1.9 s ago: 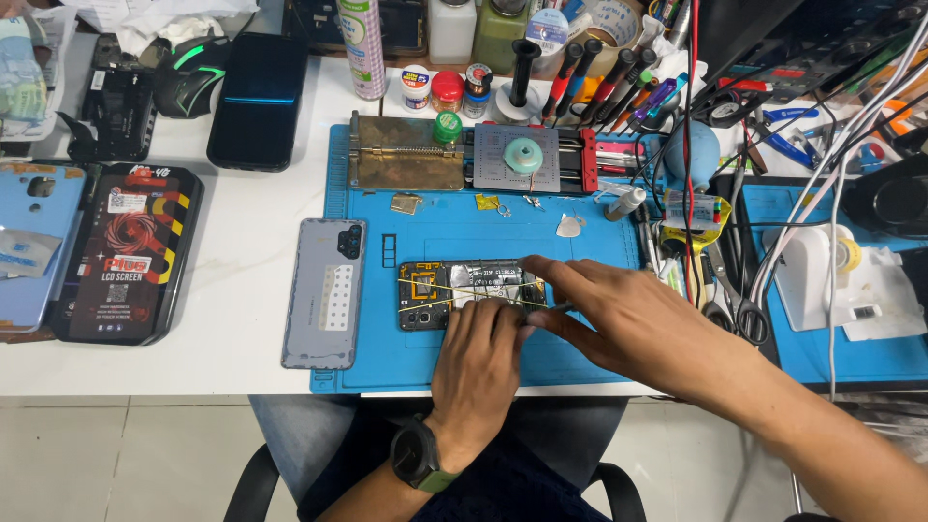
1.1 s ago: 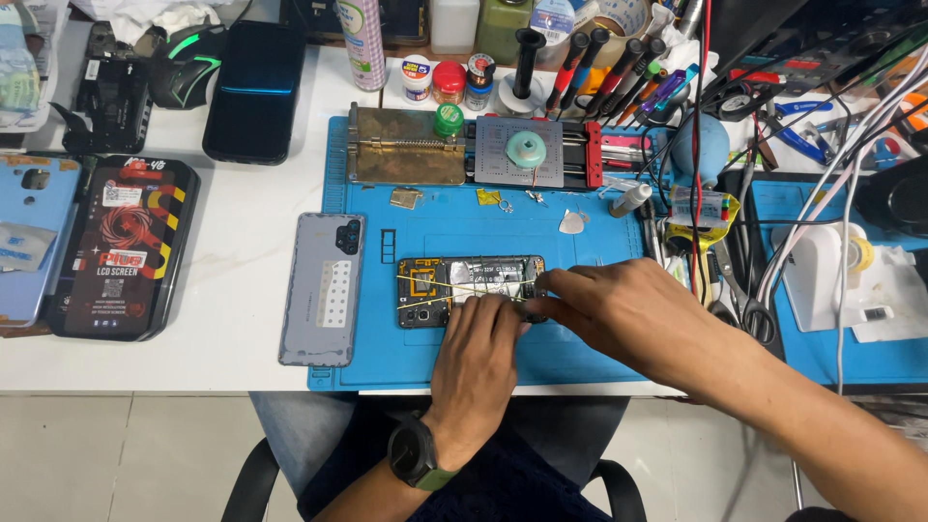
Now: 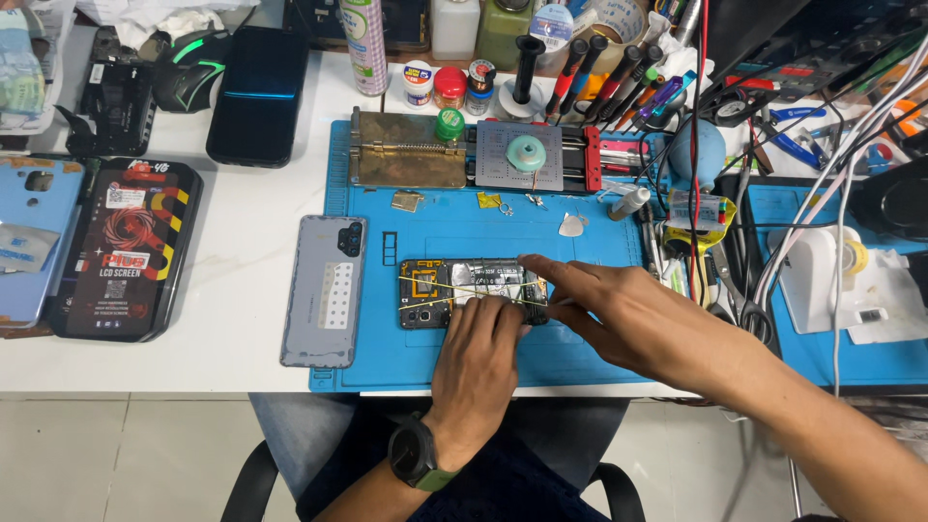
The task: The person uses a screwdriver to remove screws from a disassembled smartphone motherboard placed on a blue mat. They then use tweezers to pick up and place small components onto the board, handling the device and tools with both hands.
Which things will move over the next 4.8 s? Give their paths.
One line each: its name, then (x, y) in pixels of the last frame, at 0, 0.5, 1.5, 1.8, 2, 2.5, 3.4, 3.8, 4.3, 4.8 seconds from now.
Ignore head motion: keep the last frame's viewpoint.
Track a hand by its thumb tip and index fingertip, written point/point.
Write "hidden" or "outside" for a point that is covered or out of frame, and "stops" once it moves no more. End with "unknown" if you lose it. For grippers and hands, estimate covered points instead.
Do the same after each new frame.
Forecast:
silver precision screwdriver with red cap: hidden (732, 310) (597, 327) (606, 322) (601, 317) (713, 223) (704, 185) (805, 246) (629, 186) (613, 183)
left hand: (519, 321)/(518, 325) (522, 329)/(522, 329) (531, 326)/(525, 293) (531, 326)/(527, 292) (518, 330)/(519, 283) (531, 209)/(545, 117) (507, 188)/(519, 115) stops
right hand: (555, 319)/(521, 257) (734, 293)/(782, 260) (596, 332)/(614, 279) (580, 328)/(581, 284) (570, 327)/(568, 268) (719, 227)/(699, 201) (689, 177)/(687, 152) (793, 228)/(790, 184) (631, 179)/(634, 149) (615, 185)/(617, 150)

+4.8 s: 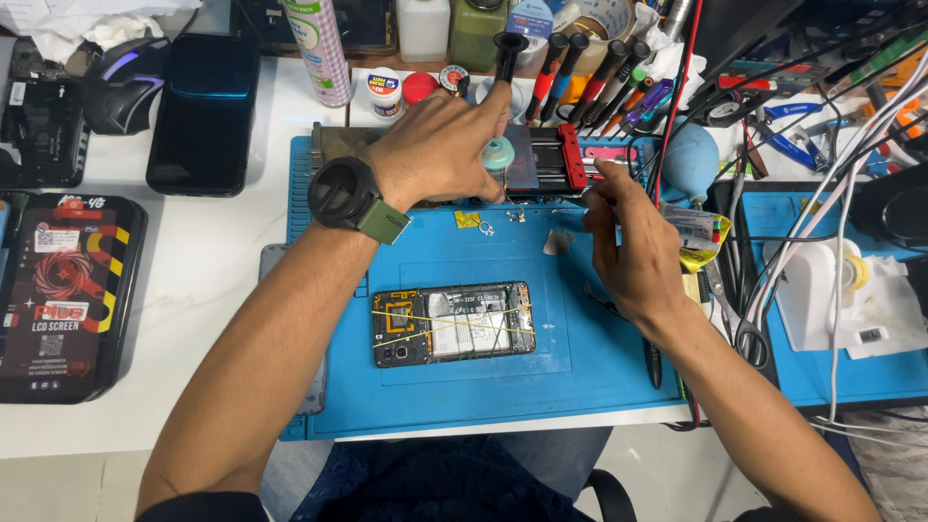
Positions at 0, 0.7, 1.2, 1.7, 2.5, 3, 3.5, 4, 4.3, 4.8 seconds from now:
silver precision screwdriver with red cap: (597, 202) (629, 245) (637, 294) (616, 332) (563, 345) (566, 355) (563, 332) (562, 333) (562, 334) (537, 346)
left hand: (492, 206)/(491, 132) (485, 205)/(499, 129) (528, 267)/(534, 224) (514, 295)/(505, 298) (502, 372)/(500, 365) (503, 376)/(501, 373) (496, 372)/(498, 370) (496, 371)/(497, 370) (496, 370)/(497, 368) (497, 371)/(501, 363)
right hand: (600, 202)/(600, 167) (644, 233)/(648, 203) (660, 278)/(668, 245) (635, 311)/(636, 276) (573, 328)/(561, 288) (560, 349)/(543, 304) (572, 311)/(566, 275) (569, 308)/(563, 283) (567, 310)/(560, 282) (533, 345)/(551, 340)

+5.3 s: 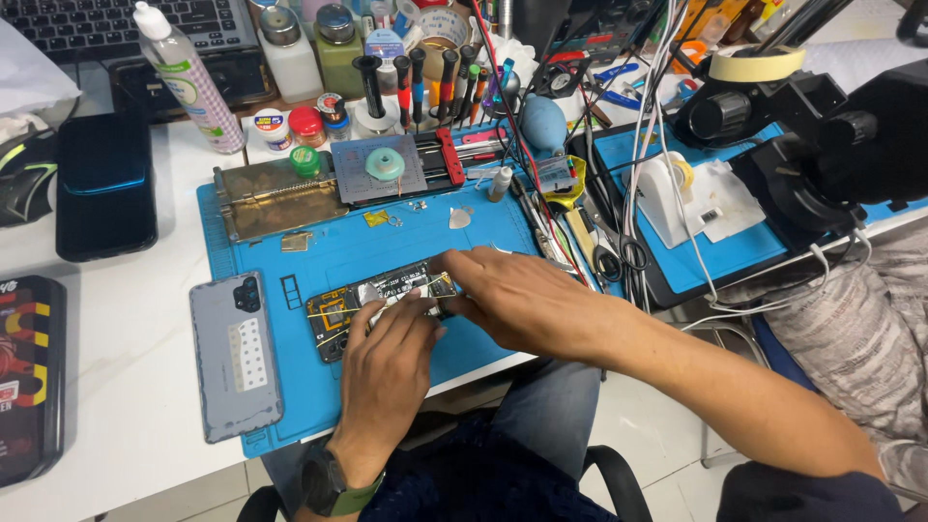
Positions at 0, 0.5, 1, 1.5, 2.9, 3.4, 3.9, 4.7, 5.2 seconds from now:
silver precision screwdriver with red cap: (453, 292) (449, 290) (445, 288) (463, 289) (474, 287) (468, 290) (462, 293) (485, 270) (530, 292)
left hand: (437, 327)/(438, 318) (415, 333)/(437, 313) (429, 321)/(426, 322) (435, 337)/(428, 338) (434, 318)/(432, 308) (433, 318)/(431, 310) (434, 318)/(430, 310) (413, 324)/(447, 298) (452, 309)/(458, 308)
right hand: (454, 307)/(440, 276) (449, 301)/(453, 275) (441, 290)/(455, 290) (458, 295)/(462, 297) (471, 288)/(466, 287) (455, 302)/(461, 297) (447, 318)/(444, 282) (480, 273)/(484, 269) (541, 293)/(531, 287)

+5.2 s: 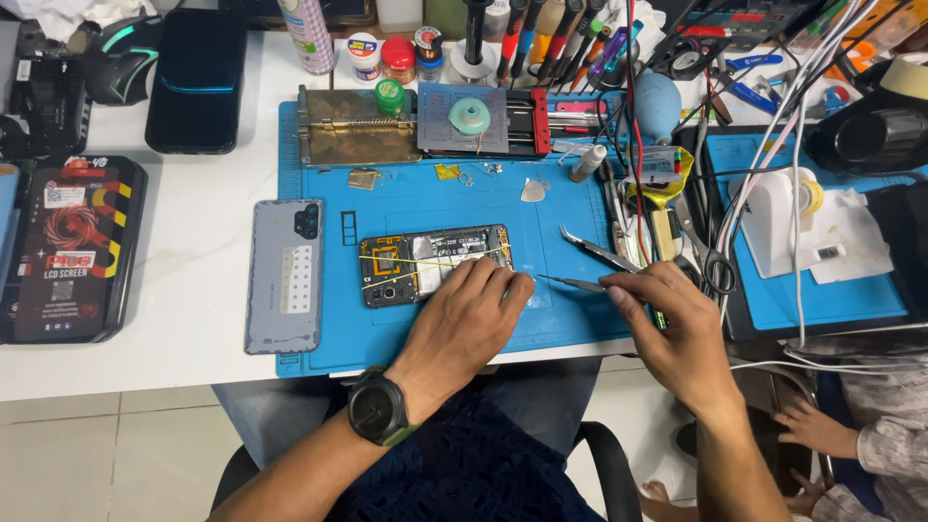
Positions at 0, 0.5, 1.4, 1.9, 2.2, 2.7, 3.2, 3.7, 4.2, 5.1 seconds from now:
silver precision screwdriver with red cap: (594, 287) (580, 302) (589, 290) (549, 297) (551, 297) (540, 292) (540, 288) (542, 283) (528, 279) (528, 278)
left hand: (507, 286)/(514, 286) (478, 289)/(487, 280) (466, 284)/(475, 278) (461, 284)/(473, 276) (461, 276)/(473, 272) (465, 275)/(473, 277) (461, 274)/(470, 280) (460, 277)/(469, 285) stops
right hand: (607, 292)/(598, 283) (599, 257)/(602, 238) (586, 303)/(594, 297) (552, 306)/(548, 290) (548, 304)/(547, 288) (542, 300)/(549, 292) (541, 293)/(549, 287) (536, 300)/(539, 261) (528, 279)/(513, 268) (530, 278)/(518, 273)

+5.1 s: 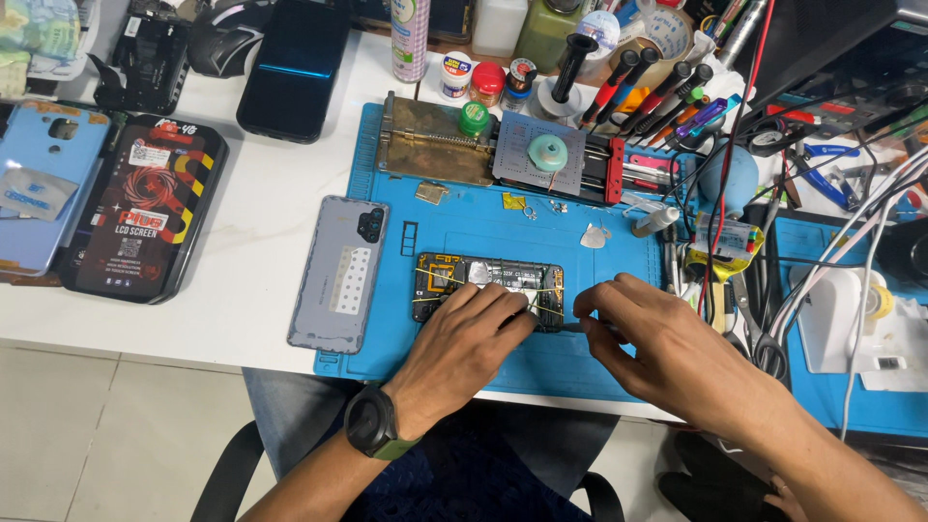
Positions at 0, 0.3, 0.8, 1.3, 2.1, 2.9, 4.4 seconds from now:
silver precision screwdriver with red cap: (587, 328) (586, 327) (564, 320) (570, 327) (595, 313) (608, 306) (519, 181)
left hand: (514, 317)/(523, 324) (516, 320)/(524, 324) (514, 322)/(526, 327) (517, 323)/(525, 327) (490, 313)/(529, 311) (501, 312)/(526, 307) (460, 183)/(453, 192)
right hand: (590, 328)/(579, 320) (588, 329)/(577, 321) (560, 333)/(564, 307) (566, 345)/(571, 321) (595, 319)/(587, 305) (608, 312)/(604, 307) (514, 166)/(509, 163)

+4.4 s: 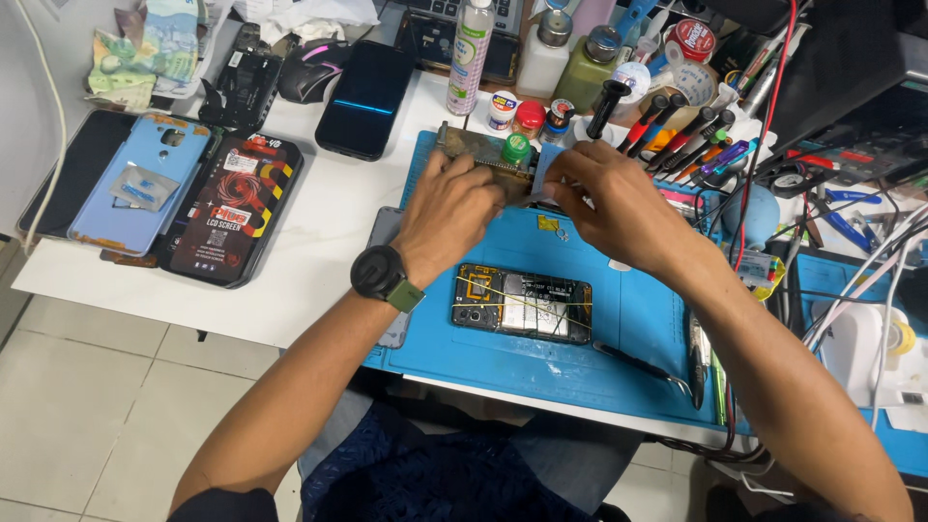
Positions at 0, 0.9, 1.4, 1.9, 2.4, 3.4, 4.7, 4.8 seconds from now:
silver precision screwdriver with red cap: (558, 200) (617, 332) (624, 335) (645, 327) (634, 326) hidden (683, 312) (723, 322)
left hand: (502, 202)/(495, 210) (554, 427)/(558, 392) (544, 381)/(549, 366) (563, 380)/(568, 363) (561, 380)/(564, 363) (576, 403)/(565, 367) (483, 339)/(476, 235) (482, 342)/(476, 229)
right hand: (555, 187)/(550, 185) (617, 328)/(619, 295) (622, 328)/(628, 302) (648, 318)/(657, 293) (634, 316)/(641, 290) (599, 329)/(587, 293) (699, 312)/(699, 296) (736, 321)/(733, 307)

